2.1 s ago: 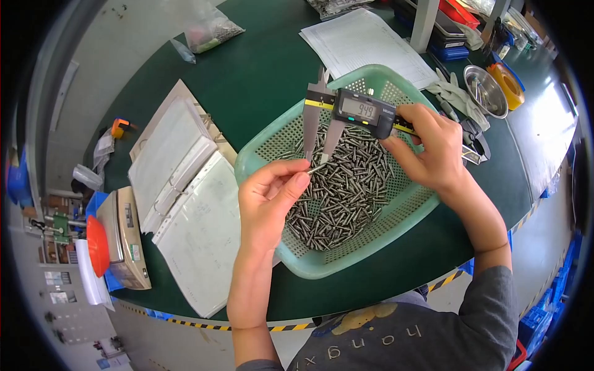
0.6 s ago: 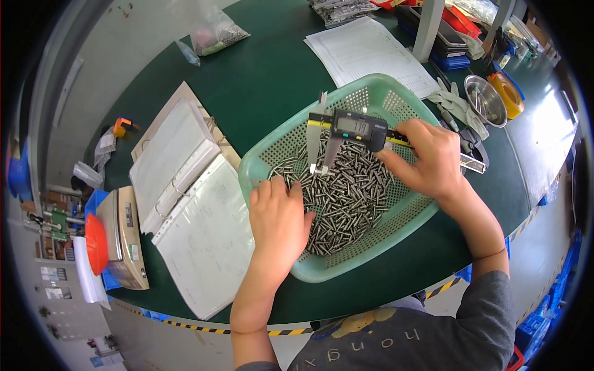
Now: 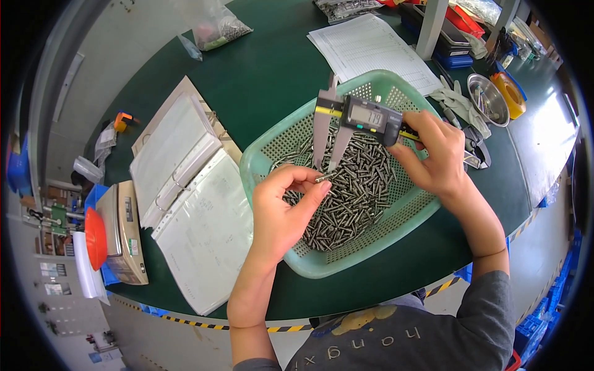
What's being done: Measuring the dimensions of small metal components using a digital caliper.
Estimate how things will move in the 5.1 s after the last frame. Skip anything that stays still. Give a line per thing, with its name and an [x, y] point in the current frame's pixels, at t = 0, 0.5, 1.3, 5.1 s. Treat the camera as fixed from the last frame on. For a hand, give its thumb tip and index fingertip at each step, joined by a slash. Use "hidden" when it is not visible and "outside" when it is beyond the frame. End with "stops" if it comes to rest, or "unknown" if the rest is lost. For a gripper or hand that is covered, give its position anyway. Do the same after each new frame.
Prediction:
digital caliper: [370, 119] [360, 135] [364, 131] hidden
small metal pin: [324, 177] [323, 184] [333, 185] hidden
left hand: [328, 185]/[319, 181] [322, 190]/[311, 189] [332, 194]/[322, 191] [308, 108]/[304, 105]
right hand: [388, 143]/[404, 118] [384, 159]/[397, 132] [388, 155]/[397, 128] unknown

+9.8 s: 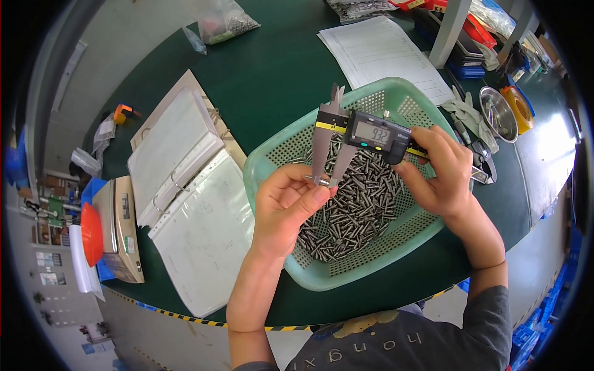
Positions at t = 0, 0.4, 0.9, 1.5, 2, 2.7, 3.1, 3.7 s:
digital caliper: [376, 135] [376, 134] [374, 134] [373, 129] [371, 135] [369, 138] [369, 128] [371, 122]
left hand: [322, 193]/[318, 174] [323, 197]/[319, 178] [323, 198]/[321, 178] [310, 189]/[303, 175] [315, 192]/[308, 176] [321, 198]/[314, 181] [324, 251]/[314, 231] [329, 236]/[325, 233]
right hand: [395, 162]/[409, 133] [395, 162]/[408, 133] [394, 162]/[407, 135] [394, 158]/[412, 138] [396, 160]/[406, 132] [392, 164]/[410, 144] [393, 154]/[410, 134] [396, 149]/[409, 126]

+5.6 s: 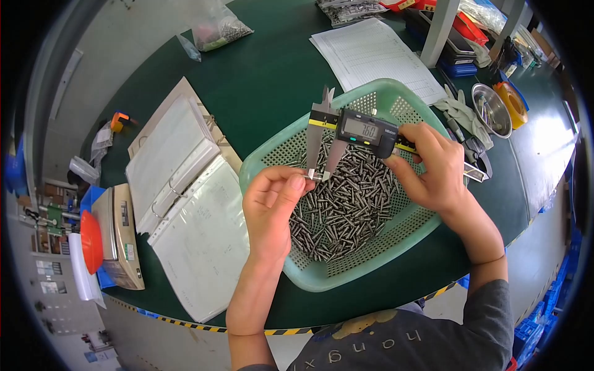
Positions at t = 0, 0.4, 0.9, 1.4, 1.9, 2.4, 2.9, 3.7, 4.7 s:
digital caliper: [366, 132] [362, 134] [362, 129] [373, 116] [368, 137] [366, 133] stops
small metal pin: hidden hidden hidden [327, 227] [319, 189] [319, 187] [294, 179] [312, 185] hidden
left hand: [296, 179]/[297, 173] [298, 182]/[301, 174] [324, 254]/[314, 240] [323, 231]/[322, 228] [307, 189]/[308, 180] [310, 194]/[304, 180] [300, 188]/[302, 175] [311, 195]/[307, 180] [352, 232]/[345, 207]
right hand: [388, 158]/[401, 131] [386, 161]/[402, 141] [386, 156]/[403, 135] [393, 146]/[406, 125] [389, 162]/[403, 139] [387, 161]/[401, 139] [387, 162]/[406, 142] [389, 161]/[399, 133] [385, 157]/[405, 140]

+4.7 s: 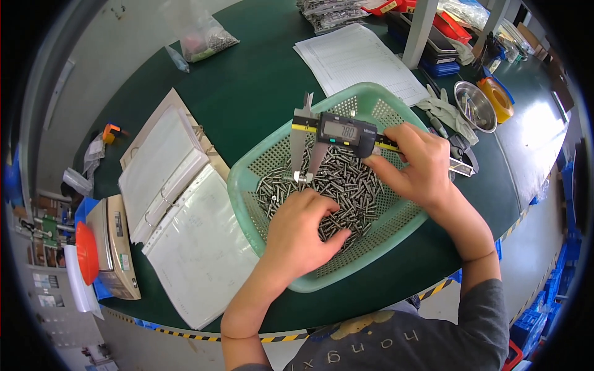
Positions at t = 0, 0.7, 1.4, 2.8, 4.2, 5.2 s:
digital caliper: [346, 134] [355, 124] [357, 138] [351, 137] [348, 130] [353, 138]
small metal pin: hidden hidden [310, 187] [291, 184] hidden hidden
left hand: [342, 232]/[333, 208] [328, 215]/[324, 213] [306, 196]/[304, 176] [293, 190]/[293, 171] [326, 233]/[328, 229] [305, 197]/[302, 186]
right hand: [369, 158]/[389, 140] [377, 149]/[386, 127] [380, 158]/[384, 130] [375, 158]/[384, 135] [372, 153]/[386, 132] [375, 161]/[382, 137]

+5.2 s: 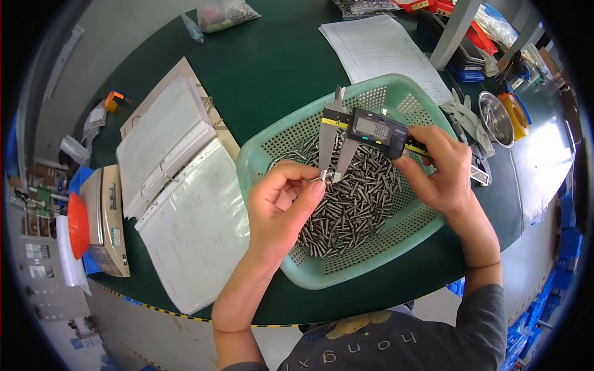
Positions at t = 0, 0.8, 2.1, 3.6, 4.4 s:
digital caliper: [377, 131] [375, 132] [390, 116] [375, 127] [383, 120]
left hand: [321, 187]/[318, 175] [316, 187]/[318, 173] [303, 165]/[305, 157] [346, 234]/[352, 203] [319, 187]/[320, 170]
right hand: [397, 158]/[408, 135] [396, 160]/[406, 136] [404, 148]/[416, 121] [394, 157]/[410, 134] [400, 151]/[414, 124]

